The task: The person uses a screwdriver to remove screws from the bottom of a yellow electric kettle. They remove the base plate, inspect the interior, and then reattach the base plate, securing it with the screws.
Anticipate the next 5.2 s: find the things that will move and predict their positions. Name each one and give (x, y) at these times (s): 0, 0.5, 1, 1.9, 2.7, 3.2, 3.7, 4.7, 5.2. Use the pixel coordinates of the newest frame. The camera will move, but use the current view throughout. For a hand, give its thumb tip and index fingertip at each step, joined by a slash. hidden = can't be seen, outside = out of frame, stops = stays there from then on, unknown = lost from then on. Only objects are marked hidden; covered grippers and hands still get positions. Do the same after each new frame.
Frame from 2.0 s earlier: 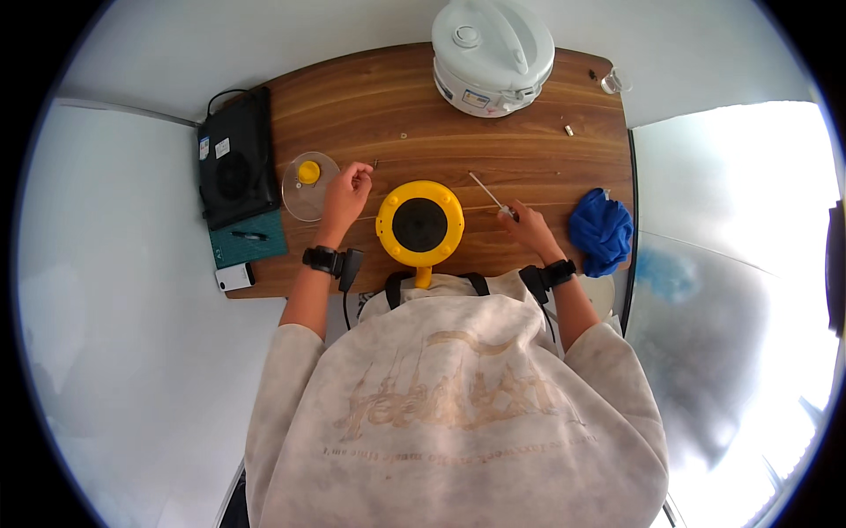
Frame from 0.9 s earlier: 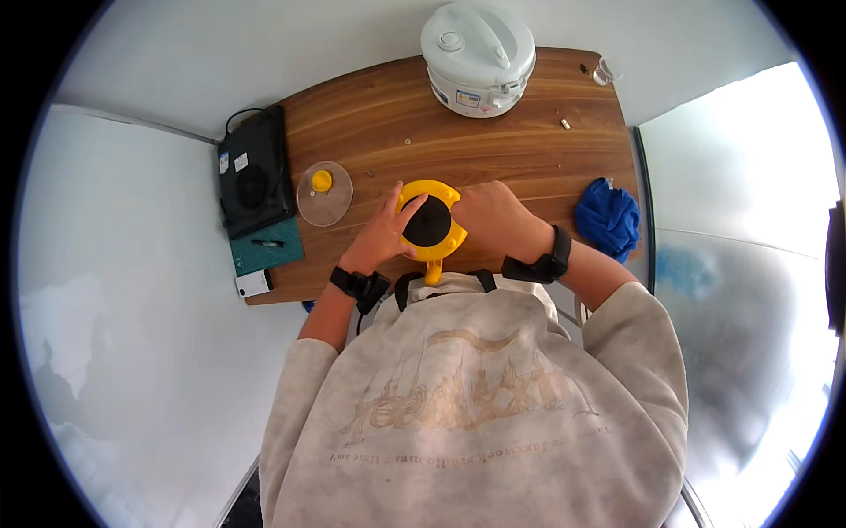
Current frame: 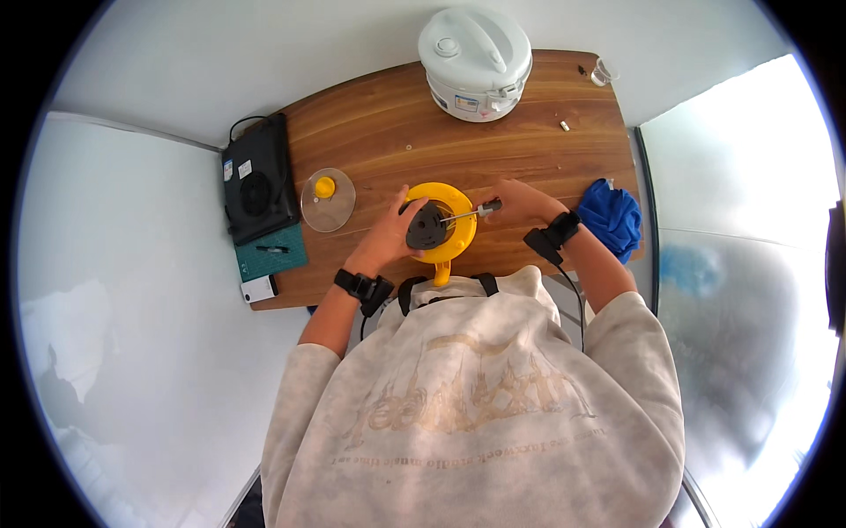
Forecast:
yellow electric kettle: (439, 223) (439, 223) (439, 223) (439, 223) (439, 223) (439, 226) (436, 216) (430, 204) (419, 200)
round black base plate: (426, 226) (418, 230) (428, 278) (375, 183) (385, 163) stops
screwdriver: (477, 211) (476, 219) (517, 261) (547, 208) (518, 207) (565, 204) (564, 198) (497, 203) (501, 209)
left hand: (418, 257)/(428, 201) (400, 239)/(417, 222) (409, 298)/(414, 279) (370, 188)/(370, 187) (380, 208)/(379, 201) (424, 229)/(415, 186) (416, 215)/(407, 178) (407, 205)/(397, 173) (385, 206)/(373, 177)
right hand: (486, 221)/(473, 210) (487, 231)/(475, 214) (532, 266)/(510, 253) (542, 210)/(543, 209) (517, 213)/(521, 209) (561, 209)/(566, 205) (557, 203)/(565, 201) (493, 214)/(493, 197) (493, 220)/(491, 213)

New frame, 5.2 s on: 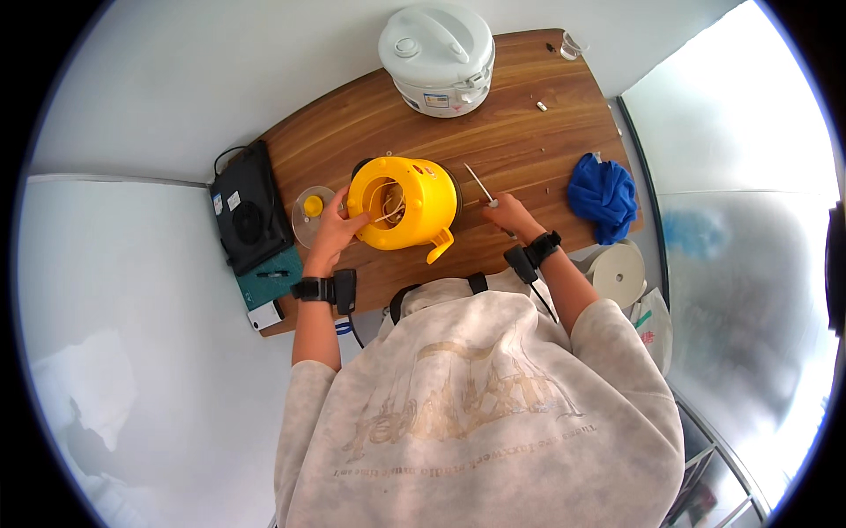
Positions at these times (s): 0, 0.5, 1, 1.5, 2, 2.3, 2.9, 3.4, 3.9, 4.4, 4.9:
yellow electric kettle: (404, 203) (391, 207) (362, 205) (358, 216) (385, 200) (387, 198) (402, 215) (415, 211) (431, 212) (429, 216) (429, 220)
screwdriver: (490, 199) (464, 191) (443, 200) (413, 265) (470, 180) (483, 169) (495, 171) (486, 185) (493, 197) (487, 196) (474, 208)
left hand: (372, 215)/(356, 188) (357, 222)/(341, 200) (333, 230)/(340, 211) unknown
right hand: (484, 211)/(481, 205) (446, 205)/(444, 205) (427, 216)/(424, 202) (422, 260)/(397, 243) (440, 205)/(438, 211) (459, 183)/(444, 194) (469, 171)/(459, 164) (467, 200)/(467, 204) (474, 203)/(470, 207) (469, 202)/(468, 208) (457, 224)/(460, 191)

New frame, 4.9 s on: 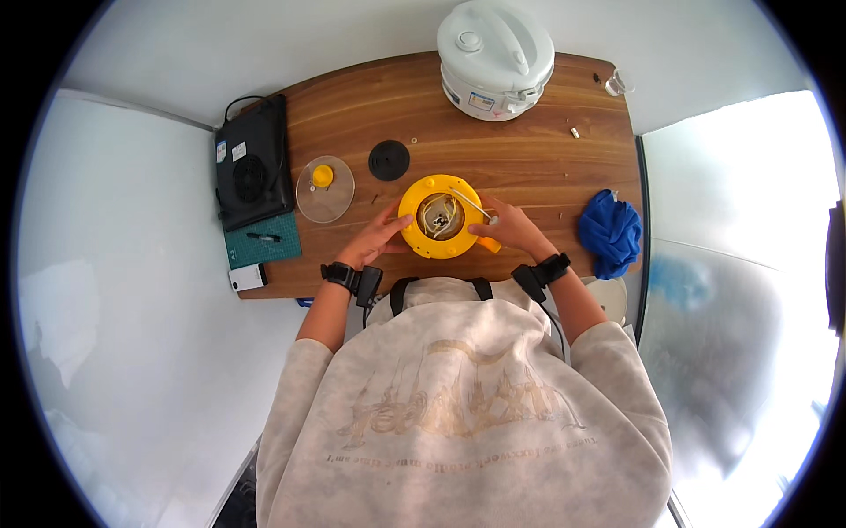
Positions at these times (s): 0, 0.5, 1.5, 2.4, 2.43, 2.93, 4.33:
round black base plate: (389, 160) (389, 160) (389, 160) (394, 155) (395, 154) (392, 150) (441, 208)
screwdriver: (488, 215) (488, 219) (483, 205) (523, 222) (525, 223) (530, 219) (473, 188)
left hand: (409, 215)/(406, 200) (415, 213)/(407, 204) (408, 208)/(400, 192) (385, 166)/(383, 158) (387, 167)/(383, 159) (382, 164)/(379, 157) (423, 219)/(416, 192)
right hand: (469, 227)/(477, 195) (470, 233)/(482, 201) (465, 213)/(479, 190) (507, 225)/(512, 222) (509, 225)/(513, 223) (514, 222)/(517, 221) (461, 203)/(466, 193)

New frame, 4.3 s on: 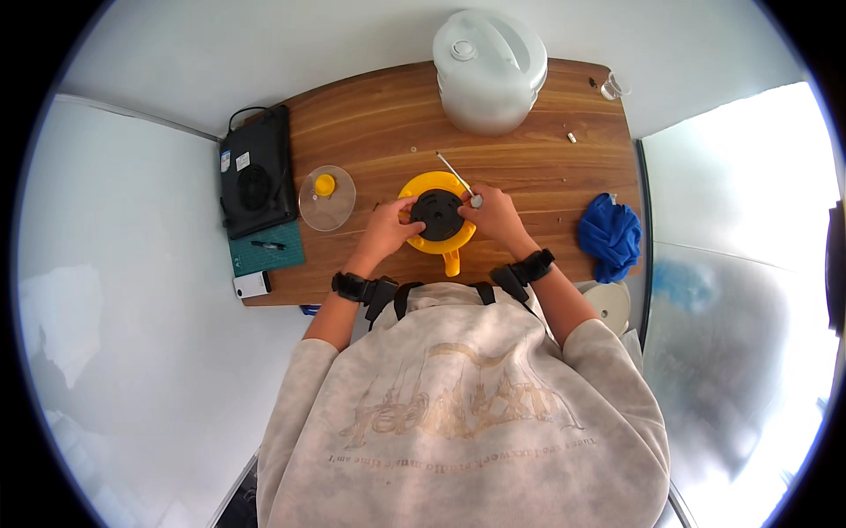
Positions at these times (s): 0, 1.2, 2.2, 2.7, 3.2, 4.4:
screwdriver: (472, 195) (463, 200) (466, 197) (468, 195) (467, 196) (479, 212)
left hand: (423, 227)/(417, 200) (427, 236)/(424, 199) (430, 234)/(429, 201) (432, 238)/(434, 207) (431, 239)/(431, 208) (437, 251)/(434, 196)
right hand: (461, 210)/(465, 201) (458, 208)/(465, 194) (460, 207)/(469, 181) (456, 205)/(468, 179) (460, 211)/(468, 180) (491, 221)/(480, 207)

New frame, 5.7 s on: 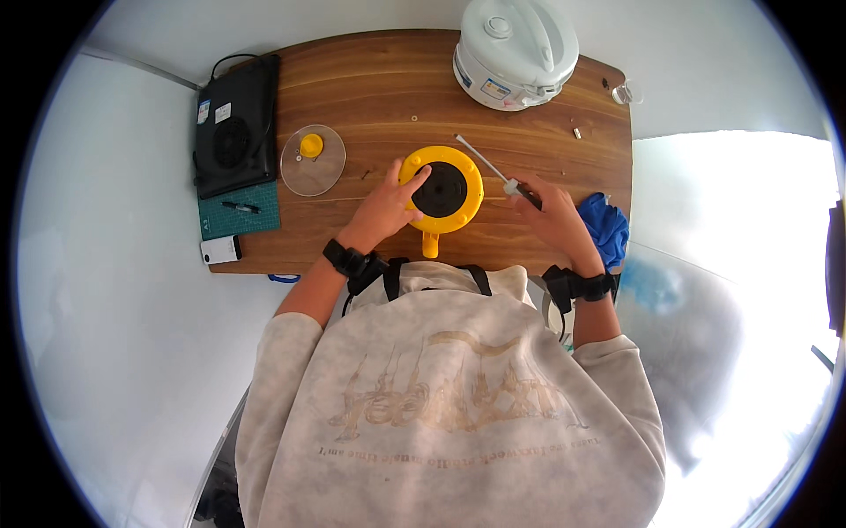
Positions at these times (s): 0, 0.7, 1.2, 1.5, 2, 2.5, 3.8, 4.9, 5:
screwdriver: (508, 183) (535, 207) (539, 210) (540, 210) (530, 205) (537, 212) (483, 175) (472, 174) (471, 174)
small metal washer: (414, 117) (414, 117) (414, 121) (403, 125) (437, 182) (442, 182) (438, 188) (430, 191) (430, 191)
left hand: (418, 219)/(428, 169) (407, 128)/(405, 116) (412, 129)/(409, 123) (400, 126)/(397, 125) (429, 183)/(428, 179) (436, 185)/(434, 181) (423, 203)/(430, 178) (414, 198)/(401, 166) (415, 198)/(401, 166)
right hand: (514, 202)/(508, 179) (525, 215)/(528, 213) (533, 220)/(535, 217) (532, 219)/(534, 216) (523, 215)/(523, 209) (529, 222)/(530, 216) (464, 187)/(482, 175) (455, 193)/(464, 172) (455, 193)/(463, 173)

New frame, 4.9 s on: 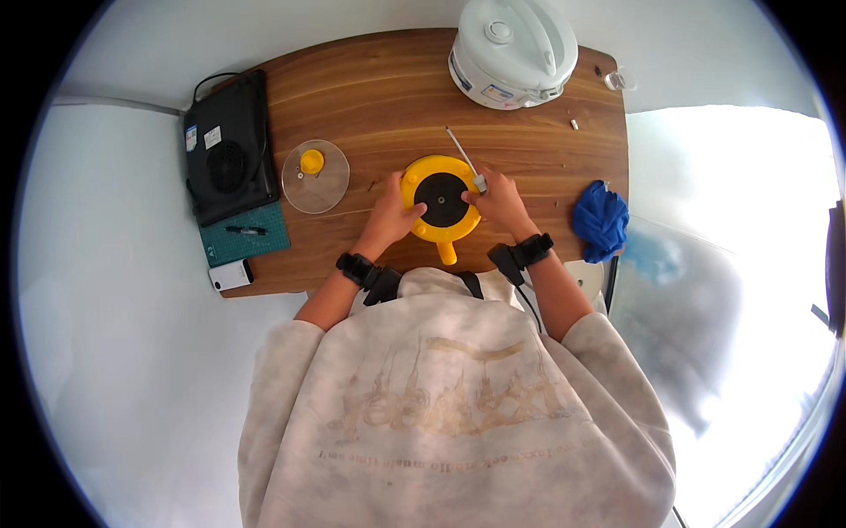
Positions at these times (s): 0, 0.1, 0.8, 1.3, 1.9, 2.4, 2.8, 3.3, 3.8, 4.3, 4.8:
small dark screw: (370, 186) (370, 186) (370, 186) (370, 186) (370, 186) (364, 185) (429, 187) (432, 191) (430, 192) hidden hidden
left hand: (423, 206)/(407, 174) (424, 205)/(406, 174) (428, 188)/(406, 168) (407, 173)/(397, 165) (369, 188)/(372, 175) (365, 189)/(369, 182) (420, 194)/(425, 184) (429, 199)/(432, 186) (429, 201)/(428, 188) stops
right hand: (463, 198)/(469, 175) (463, 197)/(468, 176) (465, 185)/(474, 165) (466, 182)/(479, 178) (464, 184)/(476, 175) (459, 183)/(472, 176) (452, 186)/(466, 171) stops

